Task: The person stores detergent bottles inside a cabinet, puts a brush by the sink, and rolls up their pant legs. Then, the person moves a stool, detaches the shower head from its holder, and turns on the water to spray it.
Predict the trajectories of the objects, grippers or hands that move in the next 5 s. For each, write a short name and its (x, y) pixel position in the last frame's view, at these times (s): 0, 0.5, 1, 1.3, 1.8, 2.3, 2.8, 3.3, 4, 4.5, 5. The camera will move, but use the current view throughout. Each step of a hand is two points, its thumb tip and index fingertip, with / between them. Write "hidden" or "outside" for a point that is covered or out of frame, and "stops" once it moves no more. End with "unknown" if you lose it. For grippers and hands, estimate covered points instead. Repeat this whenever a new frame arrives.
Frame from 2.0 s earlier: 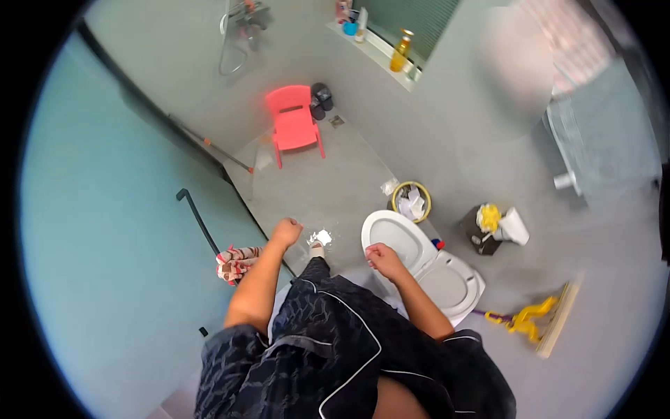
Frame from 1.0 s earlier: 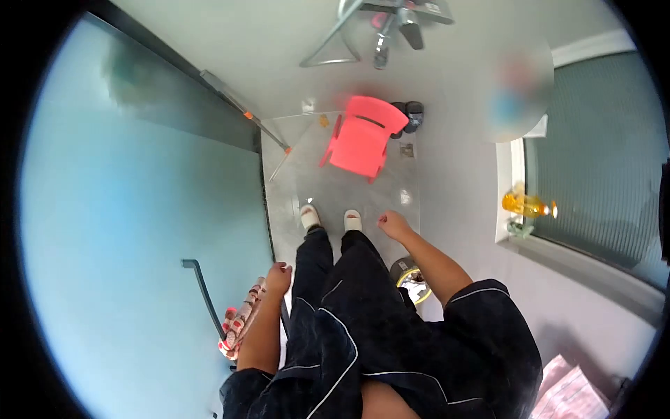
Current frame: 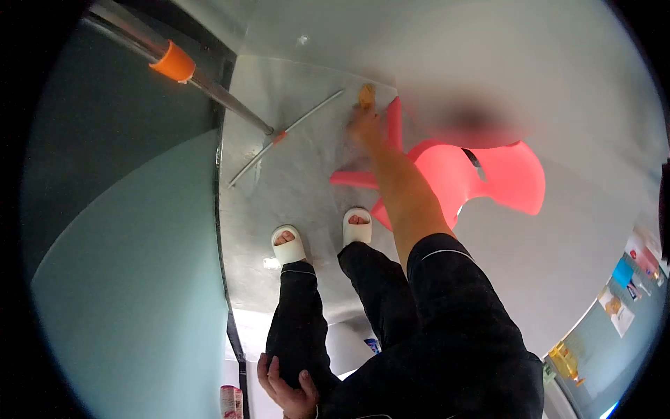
small yellow brush: (366, 97) (365, 175) hidden hidden hidden hidden outside outside outside outside hidden
left hand: (302, 373)/(275, 360) (322, 393)/(298, 385) unknown
right hand: (352, 122)/(359, 109) (398, 207)/(385, 192) unknown

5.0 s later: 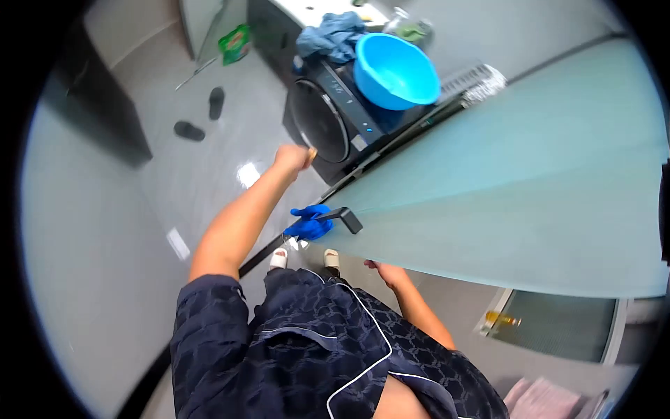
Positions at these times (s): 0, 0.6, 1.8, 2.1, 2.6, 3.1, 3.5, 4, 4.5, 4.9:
left hand: (310, 153)/(309, 157) (329, 140)/(326, 148) (409, 219)/(407, 217) (425, 199)/(421, 196) (435, 181)/(435, 180) (450, 203)/(444, 201) (456, 214)/(453, 210) (464, 247)/(461, 244) (454, 283)/(451, 281) (433, 300)/(430, 298)
right hand: (371, 251)/(367, 255) (397, 259)/(390, 261) (452, 282)/(446, 286) (444, 294)/(439, 296) (462, 241)/(461, 245) (448, 271)/(443, 274) (436, 286)/(430, 289) (408, 281)/(399, 281) (433, 303)/(431, 301) (389, 311)/(386, 308)

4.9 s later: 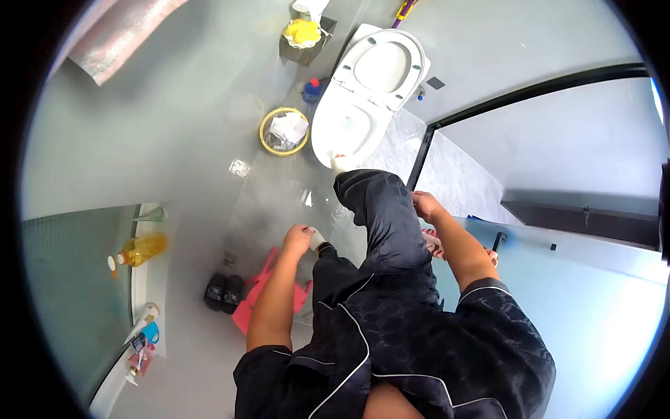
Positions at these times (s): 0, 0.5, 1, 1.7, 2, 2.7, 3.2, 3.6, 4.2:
left hand: (311, 228)/(305, 227) (327, 201)/(320, 197) (336, 193)/(331, 193) (342, 199)/(342, 198) (343, 191)/(347, 192) (344, 200)/(341, 197) (347, 213)/(342, 214) (342, 190)/(345, 190) (355, 204)/(351, 194)
right hand: (407, 193)/(403, 195) (370, 184)/(370, 184) (356, 188)/(355, 184) (380, 188)/(377, 191) (373, 179)/(366, 181) (386, 186)/(386, 181) (388, 206)/(384, 209) (378, 174)/(370, 176) (395, 189)/(392, 181)

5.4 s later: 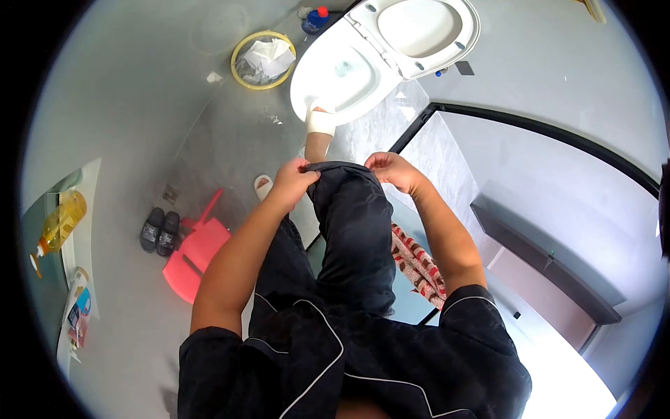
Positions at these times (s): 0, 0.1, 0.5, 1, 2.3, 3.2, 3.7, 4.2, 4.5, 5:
left hand: (322, 178)/(318, 172) (318, 175)/(315, 169) (322, 226)/(323, 217) (294, 249)/(289, 241) (282, 152)/(276, 148) (289, 142)/(287, 136) (304, 183)/(300, 173) (305, 148)/(307, 147) (293, 151)/(292, 144) (307, 200)/(302, 192)
right hand: (368, 177)/(365, 171) (372, 174)/(372, 169) (396, 212)/(400, 211) (392, 232)/(393, 227) (355, 173)/(347, 174) (340, 152)/(341, 143) (336, 185)/(338, 177) (347, 150)/(338, 147) (342, 162)/(339, 152) (339, 205)/(343, 197)

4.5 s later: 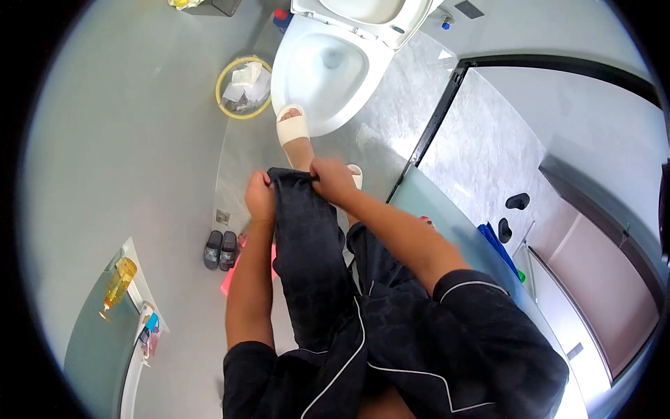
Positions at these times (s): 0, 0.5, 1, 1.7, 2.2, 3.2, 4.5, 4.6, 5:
left hand: (270, 187)/(265, 181) (293, 232)/(289, 224) (271, 198)/(275, 186) (274, 230)/(269, 222) (285, 239)/(276, 234) (268, 213)/(263, 209) (242, 319)/(233, 310) (237, 329)/(231, 320) (257, 351)/(258, 347)
right hand: (319, 186)/(314, 175) (328, 230)/(333, 219) (314, 164)/(305, 166) (333, 222)/(328, 208) (337, 222)/(338, 214) (317, 203)/(310, 195) (303, 243)/(303, 239) (270, 261)/(270, 256) (235, 310)/(232, 301)

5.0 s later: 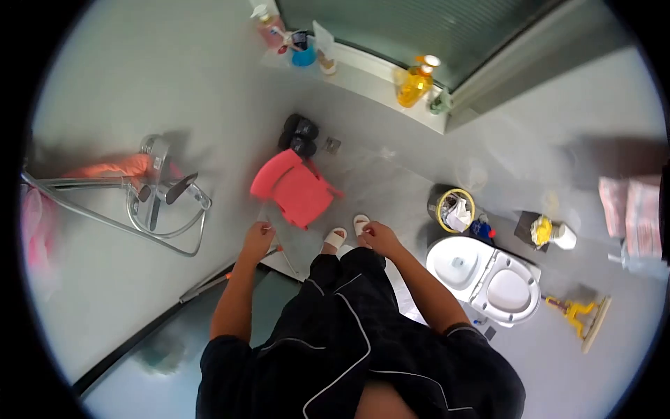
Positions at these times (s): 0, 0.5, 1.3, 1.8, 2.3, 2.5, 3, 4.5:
small red plastic chair: (293, 190) (291, 193) (324, 216) (371, 229) (441, 321) (445, 358) (416, 367) hidden
left hand: (275, 231)/(270, 225) (286, 290)/(283, 288) (296, 226)/(290, 215) (353, 231)/(355, 215) (373, 260)/(376, 250) (390, 270)/(391, 260) (459, 315)/(458, 308) (353, 289)/(347, 280)
right hand: (364, 234)/(366, 228) (284, 168)/(280, 157) (329, 217)/(327, 214) (404, 280)/(408, 274) (448, 400)/(443, 403) outside (432, 398)/(427, 398) (469, 325)/(465, 324)

